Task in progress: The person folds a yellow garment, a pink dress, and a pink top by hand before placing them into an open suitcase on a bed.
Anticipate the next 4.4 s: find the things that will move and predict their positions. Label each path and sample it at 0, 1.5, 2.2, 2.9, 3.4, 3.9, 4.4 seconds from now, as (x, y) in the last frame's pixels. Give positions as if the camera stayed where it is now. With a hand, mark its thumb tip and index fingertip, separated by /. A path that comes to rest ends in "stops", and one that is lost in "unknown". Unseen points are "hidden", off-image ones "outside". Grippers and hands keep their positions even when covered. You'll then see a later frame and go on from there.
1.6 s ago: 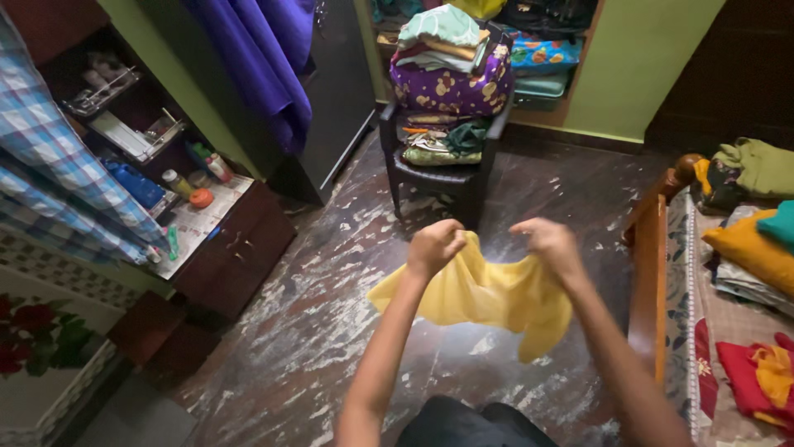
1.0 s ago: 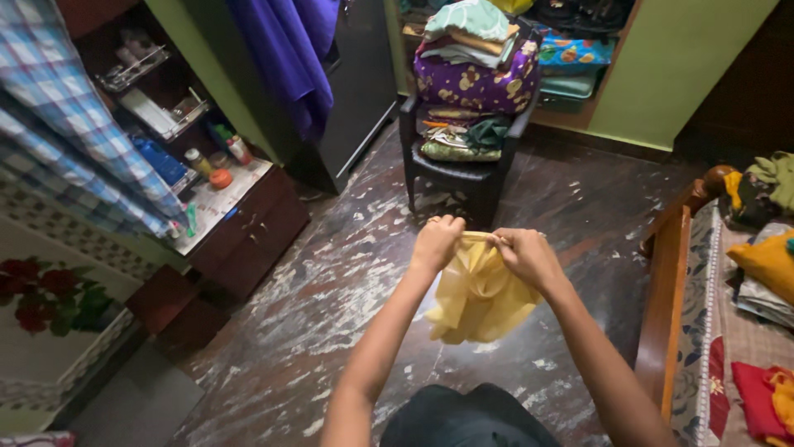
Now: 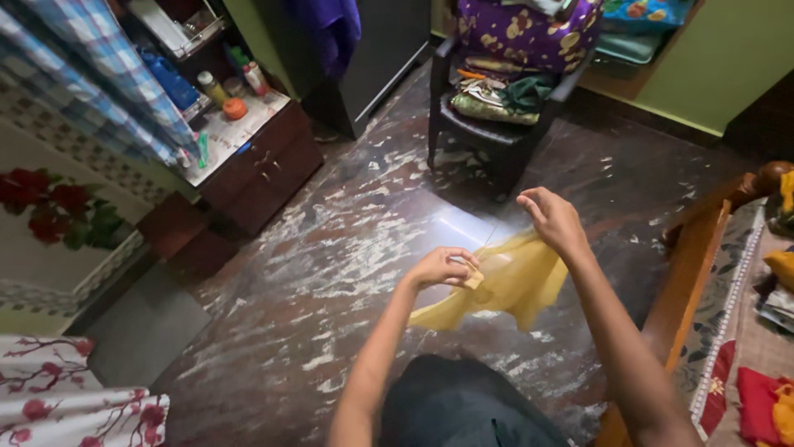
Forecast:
yellow garment: (511, 278) (473, 265) (508, 252) (493, 228) (485, 230) (514, 240) (536, 229)
left hand: (466, 274)/(475, 265) (452, 240)/(450, 227) (447, 247)/(446, 244) (388, 214)/(385, 211) (391, 201)/(382, 197) (427, 247)/(429, 248) (407, 238)/(423, 233)
right hand: (522, 201)/(527, 196) (504, 220)/(494, 215) (614, 179)/(604, 164) (624, 186)/(620, 175) (611, 189)/(597, 177) (614, 178)/(593, 164) (636, 174)/(619, 161)

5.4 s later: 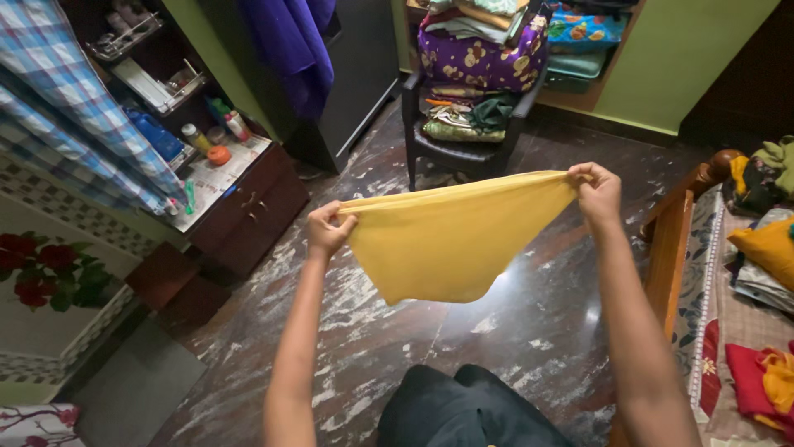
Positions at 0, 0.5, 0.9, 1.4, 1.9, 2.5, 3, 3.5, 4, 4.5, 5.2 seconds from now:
yellow garment: (449, 236) (440, 252) (436, 264) (428, 257) (430, 259) (446, 274) (469, 264) (472, 258) (480, 251) (459, 255) (480, 261)
left hand: (356, 214)/(351, 207) (323, 221)/(326, 212) (378, 225)/(374, 222) (369, 232)/(380, 221) (362, 223)/(361, 221) (431, 225)/(421, 214) (458, 244)/(451, 207) (451, 252)/(457, 239) (439, 247)/(432, 236) (429, 221)/(427, 207) (434, 247)/(430, 242)
right hand: (576, 180)/(569, 174) (570, 199)/(554, 176) (494, 207)/(491, 205) (509, 238)/(497, 234) (488, 200)/(488, 196) (445, 231)/(444, 223) (479, 209)/(474, 208) (504, 200)/(496, 197) (529, 199)/(523, 195) (520, 201)/(513, 195) (520, 198)/(513, 195)

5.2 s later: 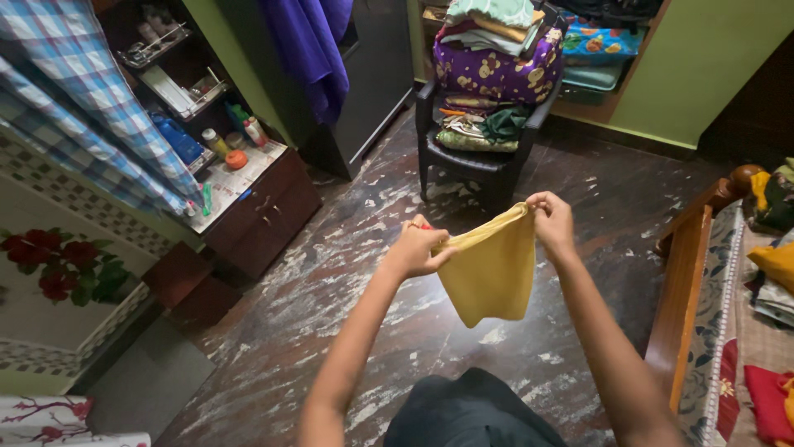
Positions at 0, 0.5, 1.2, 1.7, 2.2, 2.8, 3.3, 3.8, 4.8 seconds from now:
yellow garment: (491, 268) (467, 274) (430, 284) (451, 269) (470, 252) (462, 256) (450, 263) (458, 270) (467, 232)
left hand: (446, 253)/(442, 248) (432, 261)/(453, 238) (413, 247)/(412, 245) (419, 258)/(448, 246) (464, 218)/(450, 202) (444, 201)/(430, 189) (453, 216)/(441, 212) (441, 224)/(440, 220) (408, 181)/(413, 176)
right hand: (533, 206)/(526, 203) (498, 213)/(488, 220) (474, 237)/(465, 231) (496, 207)/(482, 199) (478, 220)/(471, 209) (457, 232)/(451, 225) (458, 227)/(454, 215) (458, 220)/(452, 219) (489, 267)/(486, 261)

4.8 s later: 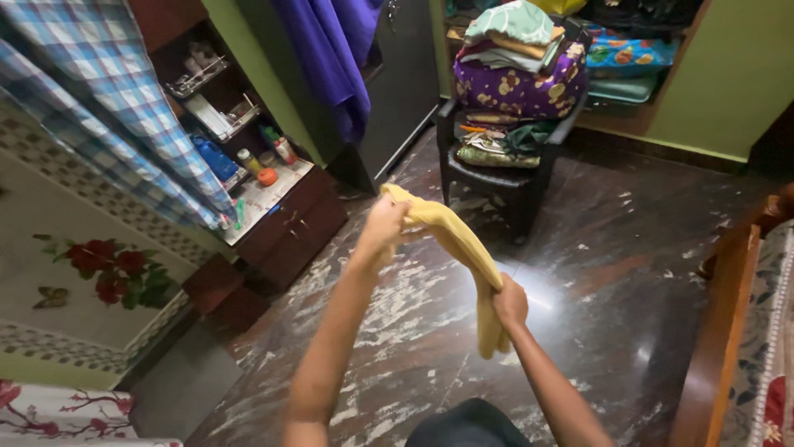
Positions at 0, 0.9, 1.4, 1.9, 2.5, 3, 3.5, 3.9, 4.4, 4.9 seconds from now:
yellow garment: (471, 251) (476, 267) (498, 283) (466, 287) (470, 291) (479, 273) (486, 245) (454, 255) (455, 259) (452, 253)
left hand: (409, 202)/(415, 196) (360, 250)/(370, 221) (363, 277)/(360, 251) (455, 267)/(454, 254) (462, 231)/(477, 247) (442, 235)/(453, 234) (424, 254)/(453, 250) (405, 260)/(435, 247) (430, 254)/(450, 239) (444, 251)/(457, 241)
right hand: (497, 286)/(495, 280) (603, 283)/(594, 268) (610, 248)/(616, 242) (468, 267)/(469, 255) (451, 281)/(460, 252) (498, 238)/(489, 232) (469, 271)/(453, 254) (435, 272)/(430, 262) (465, 250)/(470, 226) (448, 302)/(449, 255)

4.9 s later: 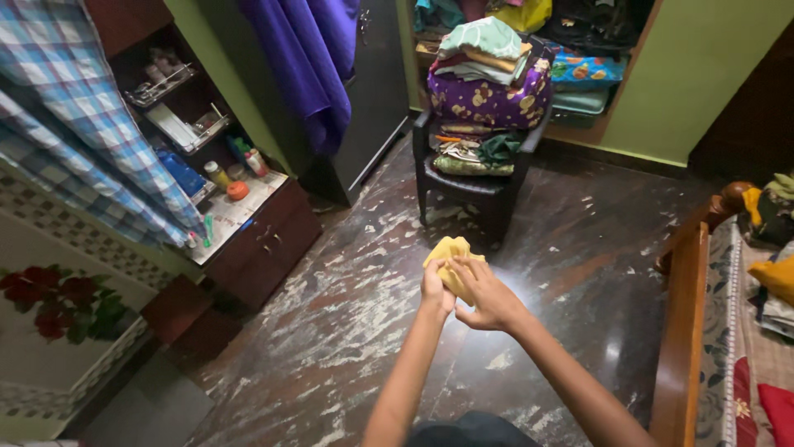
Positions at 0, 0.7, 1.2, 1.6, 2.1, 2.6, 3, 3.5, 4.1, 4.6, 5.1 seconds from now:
yellow garment: (452, 261) (485, 299) (525, 268) (491, 265) (532, 278) (668, 364) (755, 446) outside outside stops
left hand: (441, 260)/(453, 249) (491, 255)/(503, 279) (481, 258)/(487, 269) (456, 241)/(495, 246) (517, 270)/(535, 269) (637, 340)/(640, 345) (712, 388)/(712, 400) (727, 396)/(728, 400) (738, 404)/(746, 414) outside outside
right hand: (453, 310)/(453, 262) (487, 301)/(479, 285) (537, 255)/(529, 254) (504, 251)/(494, 249) (545, 289)/(545, 288) (699, 392)/(690, 385) outside outside outside/(750, 439) outside outside

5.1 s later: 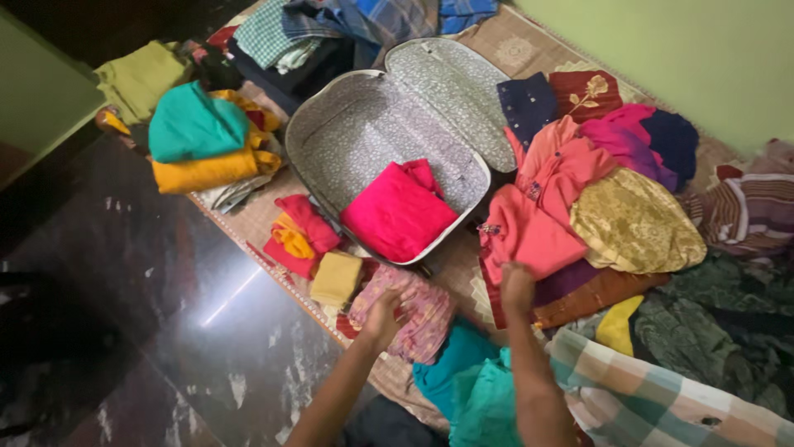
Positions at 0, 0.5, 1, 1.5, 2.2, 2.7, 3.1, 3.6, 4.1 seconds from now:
coral pink top: (543, 201) (575, 175) (273, 240) outside outside outside outside outside outside
left hand: (396, 291)/(404, 287) (395, 282)/(408, 269) (229, 336)/(232, 291) outside outside outside outside outside outside
right hand: (502, 259)/(499, 256) (643, 144)/(644, 164) (70, 223)/(62, 212) outside outside outside outside outside outside

